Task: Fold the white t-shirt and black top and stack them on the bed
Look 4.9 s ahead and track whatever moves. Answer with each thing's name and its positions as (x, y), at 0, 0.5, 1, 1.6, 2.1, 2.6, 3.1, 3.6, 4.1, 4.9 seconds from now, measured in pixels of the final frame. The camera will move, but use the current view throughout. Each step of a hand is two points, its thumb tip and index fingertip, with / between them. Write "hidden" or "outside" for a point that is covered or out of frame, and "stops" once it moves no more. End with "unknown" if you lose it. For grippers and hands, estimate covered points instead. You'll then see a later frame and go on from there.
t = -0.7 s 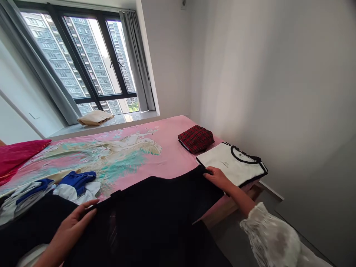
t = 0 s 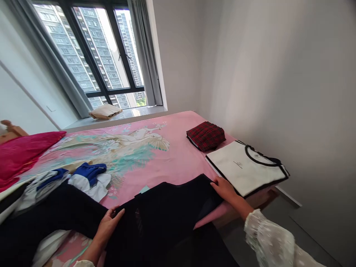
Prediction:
black top with round mint logo: (159, 219) (166, 216) (189, 201) (176, 214) (174, 220) (180, 218) (176, 217) (175, 217) (185, 206) (177, 206)
left hand: (125, 208)/(121, 208) (130, 205)/(128, 198) (189, 207)/(185, 189) (197, 234)/(198, 217) (159, 252)/(165, 247) (167, 216)/(157, 214) (158, 216)/(146, 212) (157, 211)/(154, 202) (183, 179)/(185, 170) (183, 254)/(184, 260)
right hand: (212, 183)/(214, 185) (208, 185)/(213, 187) (226, 170)/(227, 170) (193, 200)/(190, 191) (185, 203)/(184, 200) (204, 206)/(203, 200) (198, 204)/(199, 197) (198, 219)/(194, 199) (213, 226)/(210, 218) (200, 200)/(196, 193)

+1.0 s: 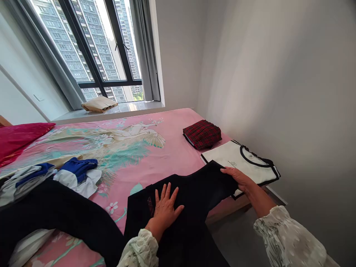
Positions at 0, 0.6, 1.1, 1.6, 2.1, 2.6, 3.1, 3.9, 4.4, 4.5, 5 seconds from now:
black top with round mint logo: (181, 200) (167, 215) (164, 220) (170, 217) (166, 216) (166, 217) (176, 206) (168, 206) (169, 207) (168, 209) (216, 172)
left hand: (181, 206)/(178, 188) (187, 234)/(189, 217) (146, 253)/(153, 248) (158, 216)/(148, 213) (148, 215)/(136, 210) (147, 211)/(145, 201) (176, 178)/(179, 169) (171, 255)/(172, 260) (169, 233)/(167, 234) (166, 231)/(165, 228) (194, 171)/(186, 163)
right hand: (220, 170)/(220, 171) (184, 201)/(182, 191) (177, 203)/(176, 199) (196, 206)/(195, 199) (189, 204)/(191, 196) (189, 220)/(186, 199) (204, 226)/(201, 218) (192, 200)/(189, 193) (173, 184)/(172, 177) (172, 183)/(173, 177) (237, 151)/(231, 148)

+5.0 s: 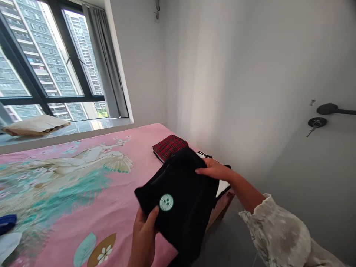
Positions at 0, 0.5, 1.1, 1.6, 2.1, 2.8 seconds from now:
black top with round mint logo: (181, 199) (203, 179) (203, 178) (205, 180) (203, 180) (206, 173)
left hand: (156, 205)/(151, 195) (153, 227)/(149, 216) stops
right hand: (198, 172)/(193, 168) (214, 169)/(213, 167) (214, 165)/(211, 162) (215, 167)/(213, 164) (201, 166)/(201, 163) (186, 183)/(189, 172)

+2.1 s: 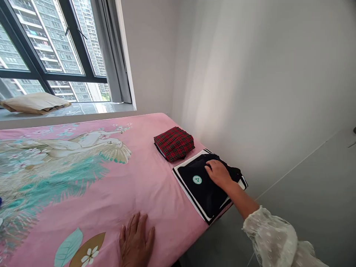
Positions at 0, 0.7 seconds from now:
black top with round mint logo: (209, 182) (213, 175)
right hand: (207, 166)/(208, 162) (188, 184)/(192, 170)

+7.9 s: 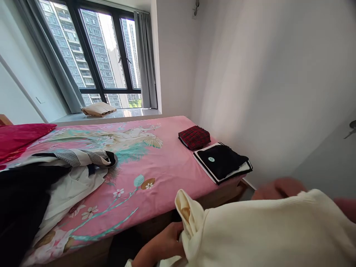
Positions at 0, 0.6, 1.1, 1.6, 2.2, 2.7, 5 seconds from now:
cream white t-shirt: (256, 234) (179, 254) outside outside outside outside outside
left hand: (189, 250)/(199, 229) outside outside outside outside outside/(144, 261) (114, 216)/(133, 204)

